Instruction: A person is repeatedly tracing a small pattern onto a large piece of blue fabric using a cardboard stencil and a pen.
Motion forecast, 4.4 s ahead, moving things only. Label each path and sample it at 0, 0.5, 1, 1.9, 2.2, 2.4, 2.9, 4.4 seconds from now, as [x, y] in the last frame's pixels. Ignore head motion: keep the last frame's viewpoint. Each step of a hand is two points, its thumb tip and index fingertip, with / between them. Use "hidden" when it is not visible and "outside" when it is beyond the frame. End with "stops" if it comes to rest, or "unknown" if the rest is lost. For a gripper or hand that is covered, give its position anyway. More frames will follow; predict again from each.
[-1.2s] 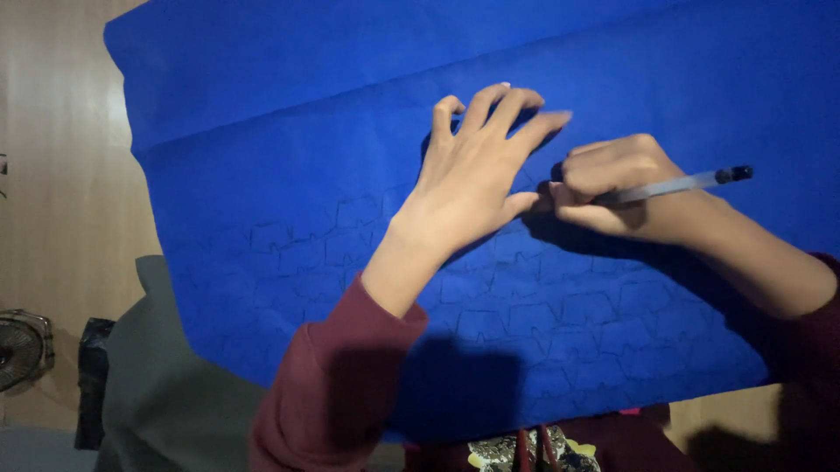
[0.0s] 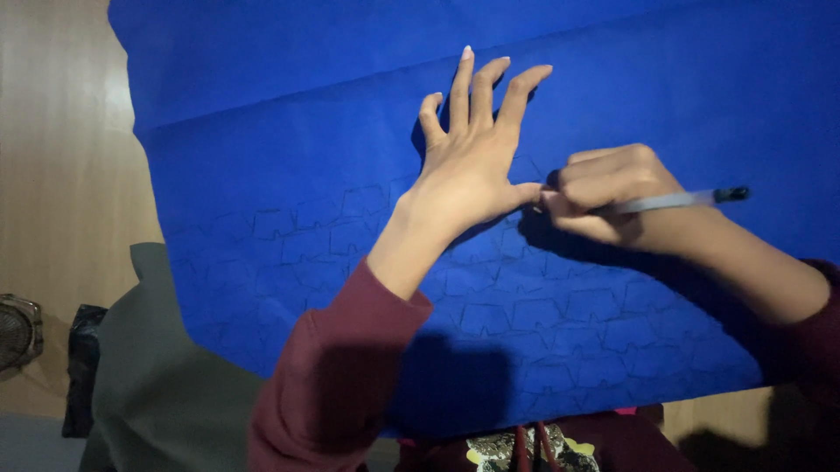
translucent pen with black end: [651, 203] [641, 199] [724, 105] [645, 203] [645, 209] [645, 204] [713, 114] [696, 146]
small notched cardboard stencil: [539, 199] [548, 186] [557, 171] [530, 128] [528, 130] [528, 130] [519, 108] [536, 133]
left hand: [546, 197]/[545, 75] [533, 189]/[542, 74] [557, 172]/[554, 139] [534, 147]/[532, 112] [541, 150]/[530, 112] [540, 150]/[530, 111] [503, 109]/[534, 100] [534, 138]/[536, 136]
right hand: [540, 199]/[593, 215] [533, 208]/[587, 216] [616, 111]/[650, 134] [536, 194]/[596, 215] [533, 193]/[596, 213] [539, 185]/[594, 214] [596, 112]/[664, 138] [588, 164]/[660, 168]

